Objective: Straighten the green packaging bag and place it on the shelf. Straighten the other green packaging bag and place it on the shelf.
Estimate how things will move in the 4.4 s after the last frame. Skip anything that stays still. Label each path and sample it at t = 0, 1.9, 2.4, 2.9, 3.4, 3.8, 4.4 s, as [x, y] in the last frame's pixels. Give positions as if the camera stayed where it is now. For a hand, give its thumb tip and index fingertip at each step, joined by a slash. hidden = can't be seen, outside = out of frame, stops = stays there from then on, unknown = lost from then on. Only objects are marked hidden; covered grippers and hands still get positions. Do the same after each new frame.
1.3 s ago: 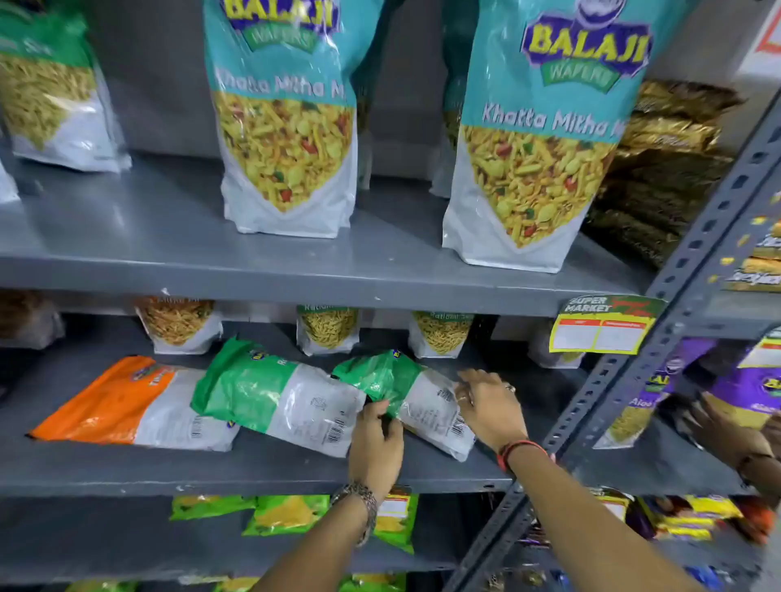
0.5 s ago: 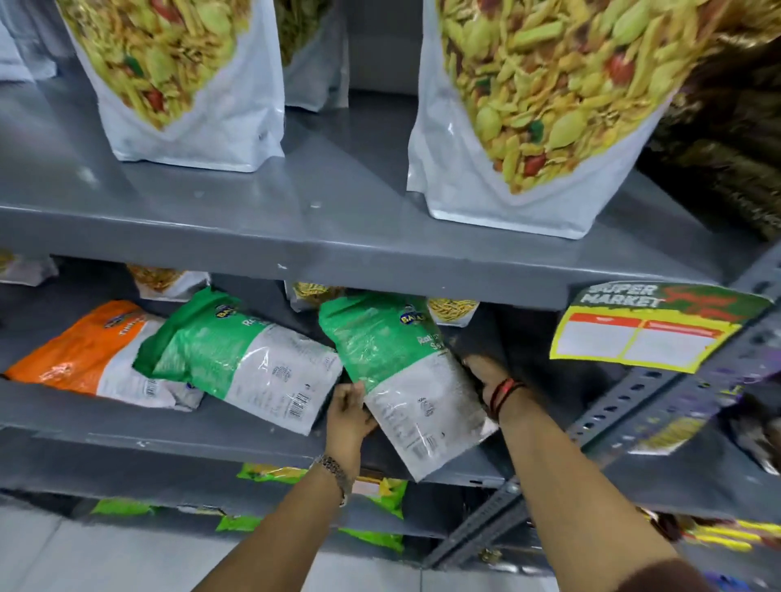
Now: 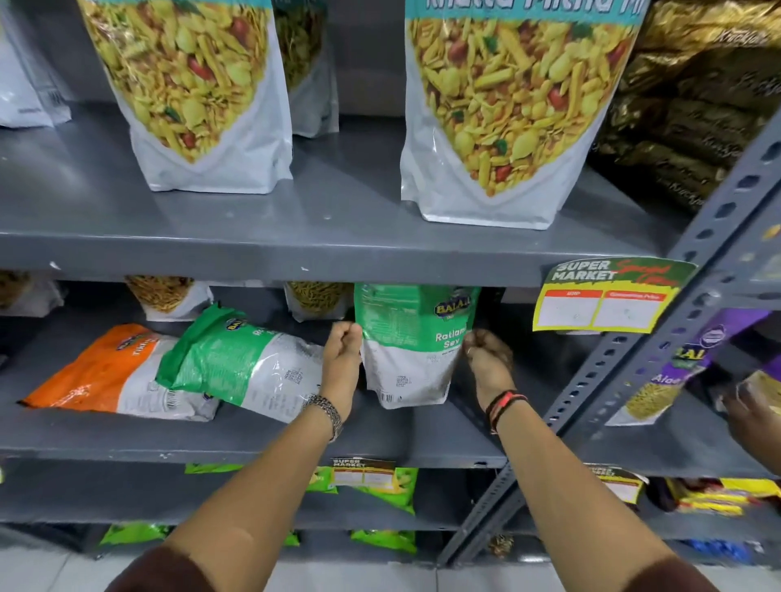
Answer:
green Balaji Ratlami Sev bag: [412, 342] [436, 347] stops
green Balaji Ratlami Sev bag: [244, 366] [244, 366] [257, 372] [269, 367] [262, 340] [285, 344] [282, 354]
left hand: [359, 328]/[364, 336] [383, 333]/[411, 335] [241, 406]/[244, 403] [249, 386]/[246, 386] [237, 328]/[238, 314] [233, 345]/[234, 339] [265, 332]/[278, 341]
right hand: [465, 350]/[456, 340] [603, 416]/[604, 403] [334, 365]/[330, 356] [291, 330]/[304, 328] [332, 346]/[308, 335] [341, 357]/[321, 359] [291, 389]/[281, 406]

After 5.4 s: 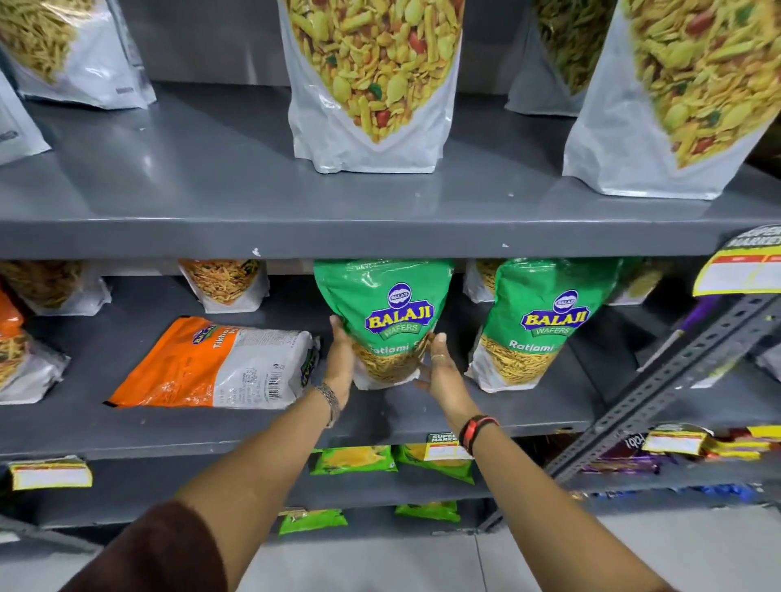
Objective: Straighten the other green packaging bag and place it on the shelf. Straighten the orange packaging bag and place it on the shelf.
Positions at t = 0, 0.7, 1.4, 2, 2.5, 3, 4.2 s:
orange Balaji Tikha Mitha bag: [215, 365] [215, 365] [220, 365] [174, 323] [198, 328] [199, 339] [208, 319]
left hand: [338, 312]/[363, 313] [259, 420]/[266, 419] [186, 415]/[207, 415] [95, 307]/[109, 313] [141, 332]/[184, 350] [162, 325]/[186, 335] [123, 326]/[171, 336]
right hand: [438, 333]/[419, 328] [318, 364]/[302, 356] [245, 316]/[260, 323] [272, 344]/[247, 339] [256, 331]/[243, 340] [229, 378]/[224, 376] [271, 367]/[262, 363]

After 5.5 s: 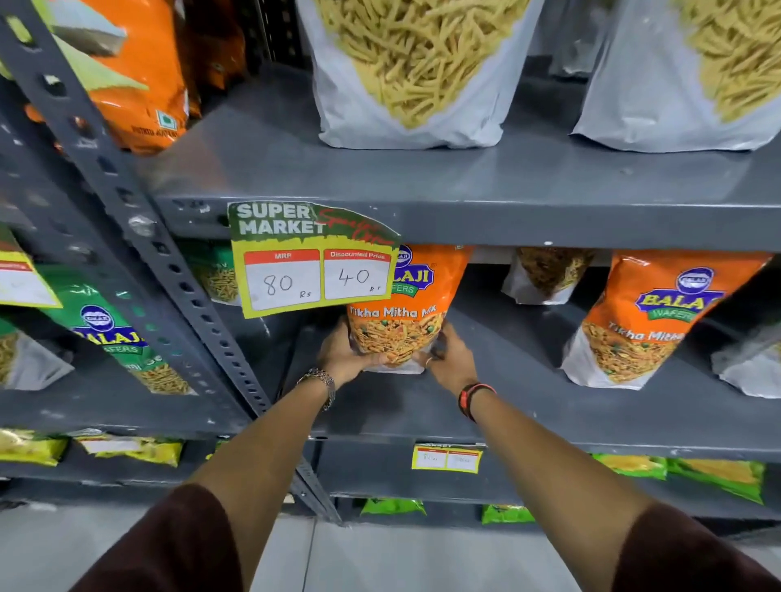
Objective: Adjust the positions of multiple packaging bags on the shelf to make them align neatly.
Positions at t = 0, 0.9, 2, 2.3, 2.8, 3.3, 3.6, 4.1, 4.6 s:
green Balaji Ratlami Sev bag: [754, 360] [754, 360] [754, 360] [754, 360] [754, 360] outside outside stops
orange Balaji Tikha Mitha bag: [653, 317] [653, 317] [595, 309] stops
orange Balaji Tikha Mitha bag: [403, 308] [388, 302] [388, 302] [388, 302] [388, 302] [388, 302] [388, 302] [388, 302] hidden
left hand: [393, 358]/[363, 319] [598, 395]/[543, 356] [561, 370]/[531, 351] [613, 402]/[588, 393] outside/[750, 346] outside/[748, 338] outside/[721, 359] outside outside
right hand: [414, 353]/[430, 321] [677, 391]/[691, 377] [624, 366]/[635, 339] [764, 417]/[766, 404] outside outside outside outside outside

